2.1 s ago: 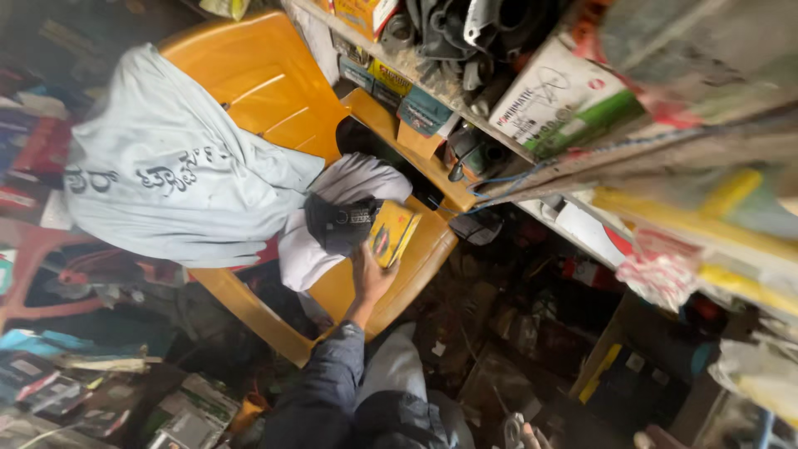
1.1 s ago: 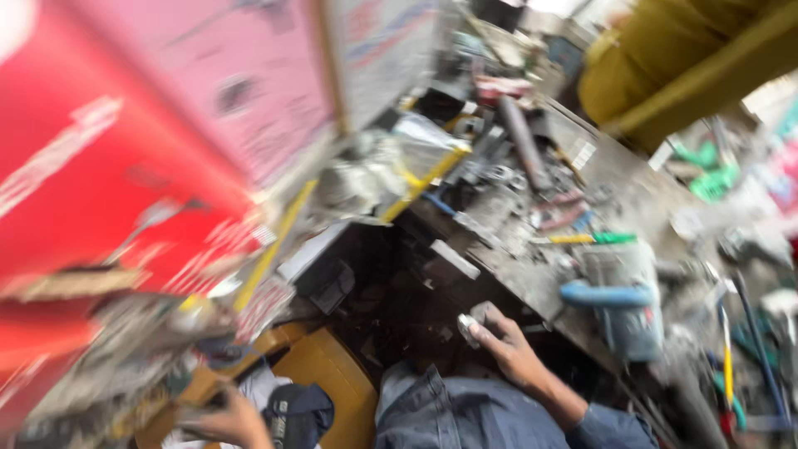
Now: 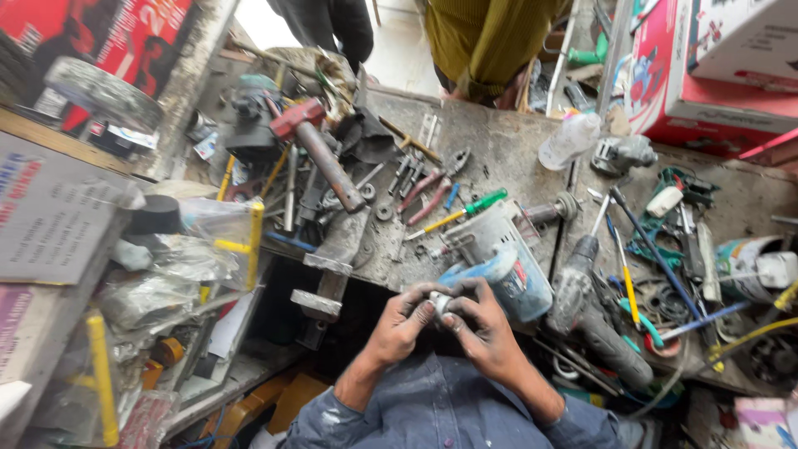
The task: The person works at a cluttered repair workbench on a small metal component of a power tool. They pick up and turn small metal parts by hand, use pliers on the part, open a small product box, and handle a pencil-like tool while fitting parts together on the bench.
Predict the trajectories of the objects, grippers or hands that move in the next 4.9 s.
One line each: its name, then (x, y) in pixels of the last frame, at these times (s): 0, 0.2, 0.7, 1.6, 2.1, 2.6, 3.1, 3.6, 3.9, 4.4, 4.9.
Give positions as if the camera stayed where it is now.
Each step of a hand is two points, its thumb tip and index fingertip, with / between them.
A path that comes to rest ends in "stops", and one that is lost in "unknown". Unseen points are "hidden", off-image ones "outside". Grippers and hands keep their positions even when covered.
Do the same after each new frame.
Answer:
silver metal bearing housing: (440, 306) (433, 298) (404, 298) (412, 282) (411, 282) (413, 281) (412, 276) (418, 280) (415, 277) (415, 283) (421, 281)
left hand: (433, 303)/(446, 295) (430, 286)/(442, 289) (409, 269)/(415, 296) (397, 301)/(405, 262) (400, 276)/(421, 269) (402, 276)/(416, 268) (409, 302)/(419, 258) (411, 304)/(416, 271) (412, 288)/(414, 267) (415, 305)/(416, 269) (418, 291)/(428, 272)
right hand: (447, 319)/(448, 312) (441, 314)/(443, 310) (412, 309)/(411, 300) (416, 292)/(417, 289) (418, 292)/(421, 288) (417, 292)/(419, 288) (420, 287)/(419, 287) (423, 282)/(421, 287) stops

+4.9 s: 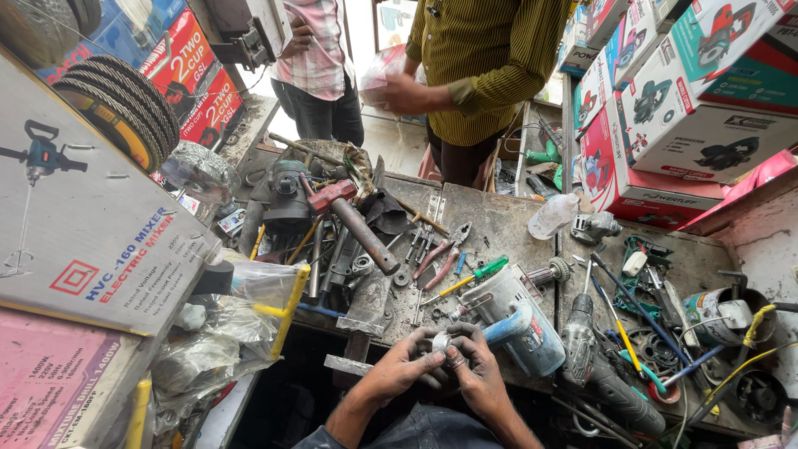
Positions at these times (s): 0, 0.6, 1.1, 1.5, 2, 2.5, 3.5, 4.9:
silver metal bearing housing: (440, 344) (435, 350) (433, 343) (430, 346) (427, 341) (380, 292) (374, 296) (374, 296)
small round metal bearing: hidden hidden hidden hidden hidden (500, 322) (579, 313) (584, 313)
red-headed hammer: (353, 223) (353, 223) (353, 223) (353, 223) (353, 223) (353, 223) (333, 217) (326, 213)
left hand: (440, 353)/(444, 336) (442, 366)/(434, 345) (438, 359)/(437, 329) (439, 371)/(429, 344) (436, 358)/(432, 326) (389, 304)/(375, 291) (342, 256)/(317, 221) (320, 257)/(307, 237)
right hand: (447, 350)/(443, 356) (447, 355)/(444, 359) (446, 353)/(443, 355) (442, 351)/(441, 354) (442, 347)/(439, 350) (505, 328)/(494, 326) (580, 318)/(585, 320) (585, 316)/(589, 319)

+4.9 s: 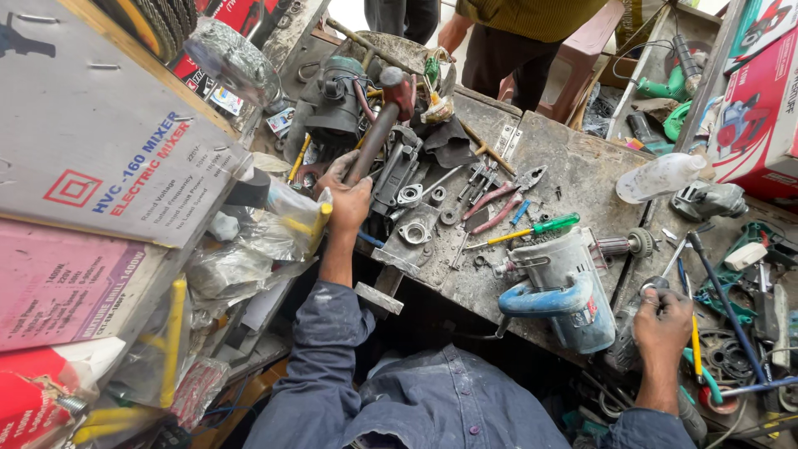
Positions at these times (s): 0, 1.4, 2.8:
left hand: (366, 176)/(355, 152) (363, 168)/(351, 147) (339, 322)/(327, 310)
right hand: (648, 292)/(651, 297) (649, 281)/(642, 282) (428, 246)/(436, 233)

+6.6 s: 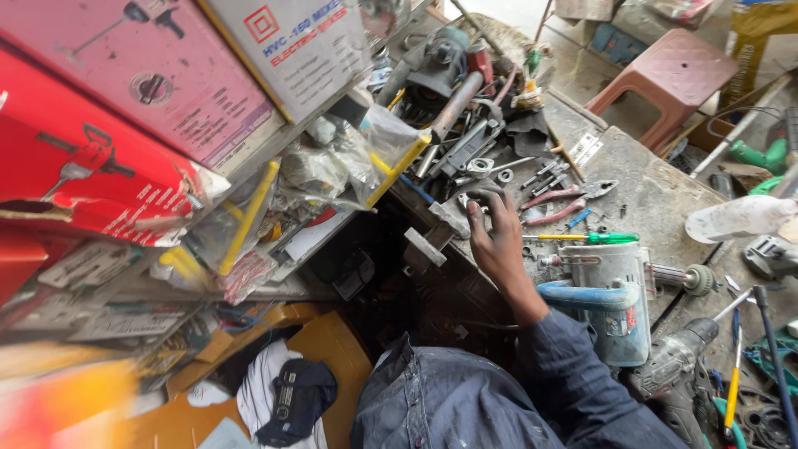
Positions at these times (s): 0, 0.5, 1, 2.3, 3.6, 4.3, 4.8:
white, red and yellow Checkmate box: hidden (417, 250) (451, 266) (423, 212) (439, 257) (443, 260) (442, 234)
small red bearing box: hidden hidden hidden (461, 238) hidden (521, 279) (522, 259)
right hand: (472, 205)/(471, 195) (468, 254)/(479, 234) (509, 270)/(498, 254) (471, 243)/(470, 229) (506, 264)/(501, 248) (511, 270)/(508, 252) (499, 255)/(508, 231)

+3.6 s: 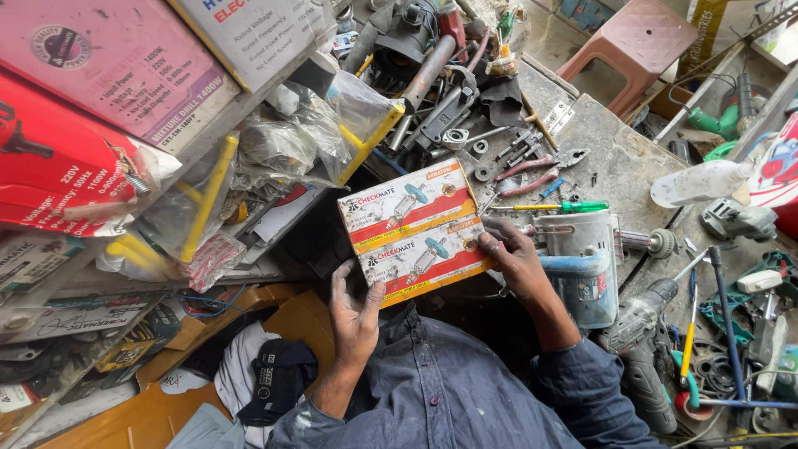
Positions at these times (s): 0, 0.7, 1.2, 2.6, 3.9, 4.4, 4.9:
white, red and yellow Checkmate box: (415, 232) (420, 235) (417, 209) outside hidden hidden hidden
small red bearing box: hidden (497, 250) (498, 230) hidden hidden hidden (471, 218)
left hand: (380, 283)/(363, 261) (380, 289)/(361, 264) (387, 260)/(335, 196) unknown
right hand: (483, 237)/(477, 220) (487, 242)/(484, 225) (475, 227)/(484, 203) (433, 181)/(435, 166) (433, 185)/(437, 174) (429, 200)/(429, 188) (472, 198)/(460, 195)

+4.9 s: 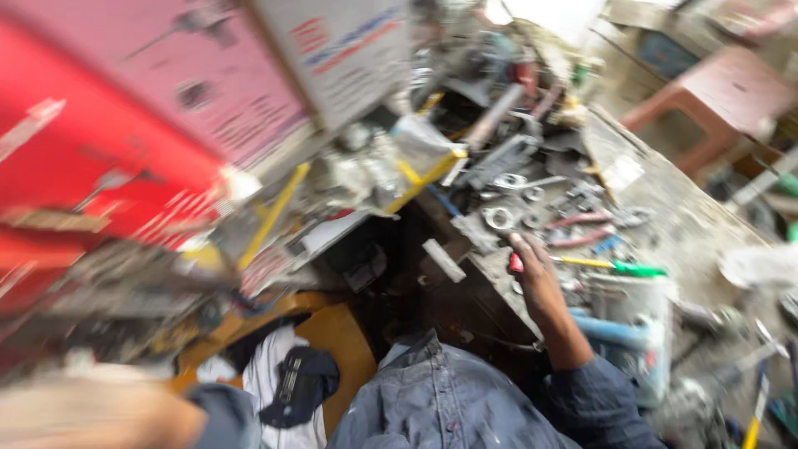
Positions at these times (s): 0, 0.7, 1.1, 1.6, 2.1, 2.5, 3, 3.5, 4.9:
small red bearing box: (515, 262) (512, 271) (523, 287) (543, 328) (551, 337) (536, 311) (530, 306) (532, 325) (517, 303)
right hand: (518, 243)/(506, 237) (515, 282)/(522, 269) (518, 298)/(535, 288) (533, 343)/(552, 318) (552, 350)/(564, 332) (545, 334)/(557, 323) (546, 322)/(561, 312) (534, 329)/(544, 311) (531, 314)/(529, 302)

